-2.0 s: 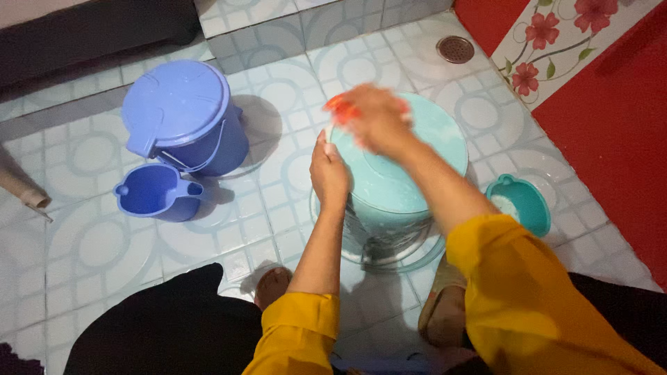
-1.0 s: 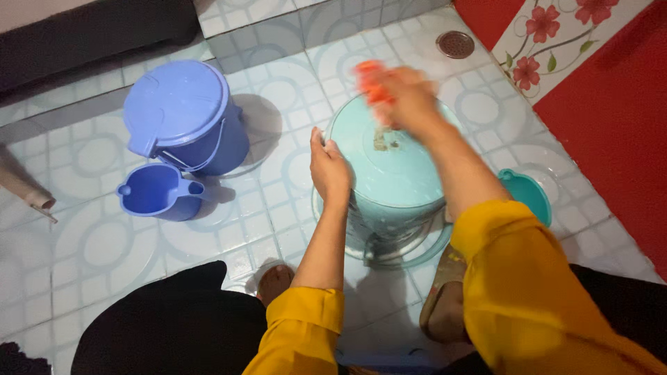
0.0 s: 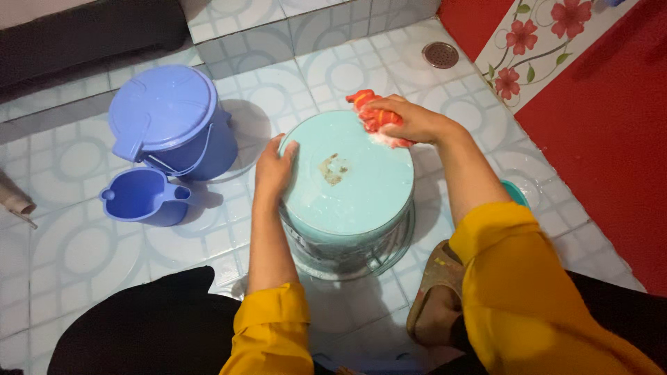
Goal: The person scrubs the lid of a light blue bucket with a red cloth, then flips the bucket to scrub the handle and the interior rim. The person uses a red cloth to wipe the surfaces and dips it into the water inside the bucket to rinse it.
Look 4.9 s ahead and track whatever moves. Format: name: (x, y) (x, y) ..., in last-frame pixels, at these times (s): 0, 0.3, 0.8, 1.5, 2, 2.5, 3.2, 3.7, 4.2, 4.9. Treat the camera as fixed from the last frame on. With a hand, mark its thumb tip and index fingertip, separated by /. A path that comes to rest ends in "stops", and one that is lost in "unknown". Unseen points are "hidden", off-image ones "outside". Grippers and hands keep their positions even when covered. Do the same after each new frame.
light blue-green bucket: (347, 192) (351, 186) (356, 182) (358, 187) (359, 184) (363, 182) (366, 183) (370, 186) (373, 190) (373, 193)
red soapy cloth: (377, 117) (340, 104) (405, 126) (328, 108) (340, 159) (390, 165) (399, 125) (360, 113) (339, 158) (376, 121)
left hand: (291, 144)/(281, 136) (286, 141)/(285, 134) (288, 141)/(282, 133) (291, 140)/(290, 131) (294, 139)/(295, 130) (294, 143)/(294, 134) (306, 142)/(301, 134) (284, 142)/(308, 139) (290, 148)/(314, 145) (300, 155)/(317, 147)
right hand: (384, 130)/(366, 113) (343, 116)/(329, 96) (403, 133)/(400, 109) (321, 125)/(310, 99) (330, 184)/(326, 154) (388, 193)/(371, 164) (390, 148)/(384, 119) (363, 135)/(358, 113) (339, 173)/(331, 150) (365, 136)/(369, 116)

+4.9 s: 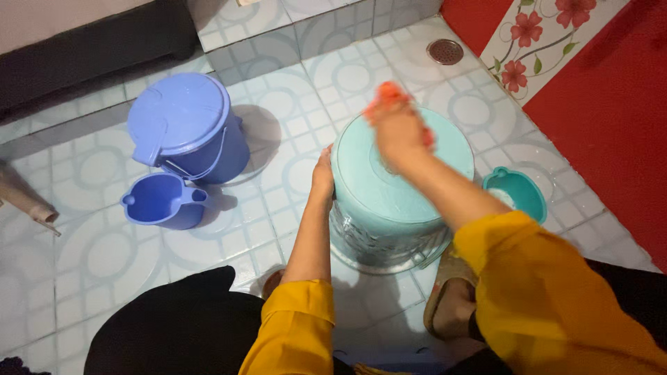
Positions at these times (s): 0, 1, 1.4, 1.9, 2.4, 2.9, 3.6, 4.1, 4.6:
red soapy cloth: (398, 114) (387, 170) (442, 94) (433, 148) (442, 116) (438, 118) (428, 117) (423, 127) (396, 181)
left hand: (324, 150)/(339, 142) (324, 151)/(336, 143) (326, 150)/(339, 147) (342, 140)/(325, 134) (332, 140)/(329, 131) stops
right hand: (388, 129)/(391, 109) (380, 187)/(369, 162) (421, 110)/(429, 95) (410, 159)/(420, 137) (421, 130)/(428, 108) (415, 132)/(420, 111) (395, 124)/(413, 99) (399, 137)/(408, 111) (371, 183)/(384, 160)

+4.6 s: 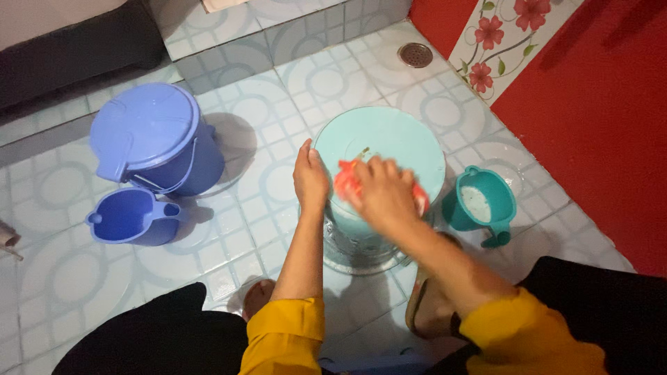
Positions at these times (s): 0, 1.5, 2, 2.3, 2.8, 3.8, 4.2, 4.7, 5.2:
light blue-green bucket: (377, 186) (379, 182) (378, 183) (379, 181) (380, 181) (381, 168) (386, 169) (385, 166) (385, 164)
red soapy cloth: (375, 186) (424, 117) (378, 119) (358, 130) (377, 116) (372, 175) (355, 157) (352, 138) (371, 174)
left hand: (311, 151)/(309, 139) (315, 150)/(313, 137) (303, 146)/(314, 141) (309, 148)/(318, 138) (315, 150)/(315, 140) (288, 144)/(319, 131) (289, 148)/(321, 134) stops
right hand: (351, 190)/(362, 167) (397, 121)/(402, 103) (359, 125)/(362, 112) (340, 138)/(342, 122) (353, 120)/(352, 112) (368, 199)/(356, 191) (342, 171)/(338, 167) (329, 150)/(326, 144) (358, 193)/(352, 185)

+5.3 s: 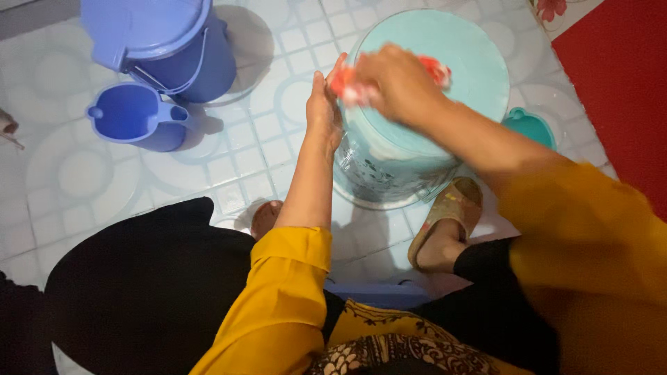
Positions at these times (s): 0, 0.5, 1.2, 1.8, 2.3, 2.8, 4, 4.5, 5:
red soapy cloth: (386, 80) (481, 125) (476, 22) (464, 131) (388, 56) (461, 125) (470, 58) (459, 72) (461, 73)
left hand: (317, 73)/(347, 62) (324, 74)/(347, 60) (337, 70)/(344, 59) (326, 119)/(333, 114) (325, 124)/(329, 116) (350, 54)/(348, 38) (355, 60)/(351, 39) stops
right hand: (363, 100)/(361, 89) (462, 158)/(453, 150) (441, 28)/(450, 39) (446, 158)/(429, 147) (357, 71)/(358, 66) (433, 147)/(428, 138) (435, 67)/(430, 64) (430, 82)/(430, 79) (423, 86)/(419, 82)

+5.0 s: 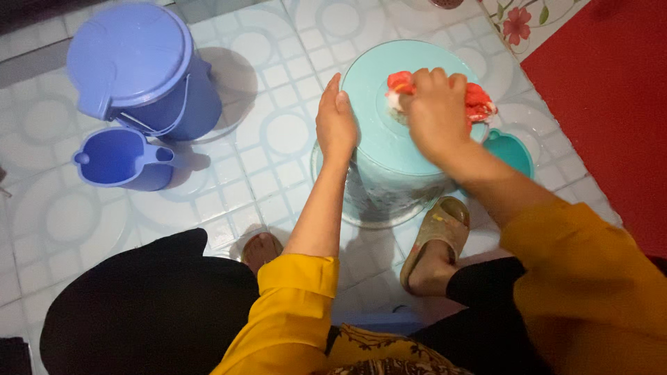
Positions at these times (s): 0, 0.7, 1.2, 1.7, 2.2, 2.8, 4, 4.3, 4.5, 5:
red soapy cloth: (440, 98) (444, 102) (444, 101) (456, 67) (445, 49) (459, 56) (399, 79) (388, 100) (458, 89) (403, 100)
right hand: (406, 111)/(402, 108) (410, 114)/(414, 110) (408, 116)/(411, 111) (414, 67)/(415, 60) (404, 41)/(406, 28) (424, 37)/(430, 27) (376, 58)/(412, 35) (387, 117)/(382, 76) (434, 103)/(458, 61) (397, 106)/(382, 84)

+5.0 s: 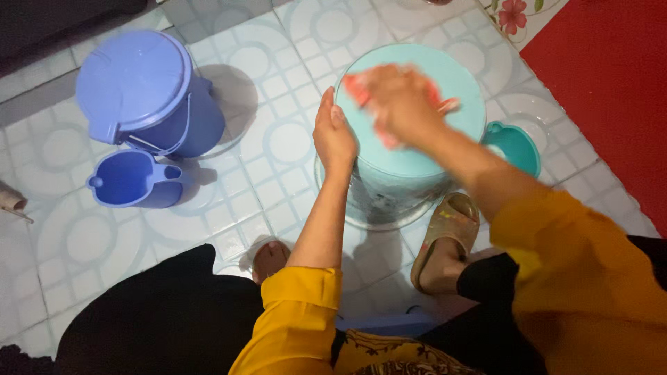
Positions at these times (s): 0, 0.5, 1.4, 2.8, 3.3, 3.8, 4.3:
red soapy cloth: (394, 102) (388, 108) (372, 79) (389, 56) (399, 67) (414, 122) (409, 139)
right hand: (388, 109)/(372, 88) (375, 125)/(362, 103) (360, 104)/(355, 74) (365, 63)/(362, 56) (383, 91)/(372, 79) (408, 136)/(386, 119) (400, 155)/(386, 142)

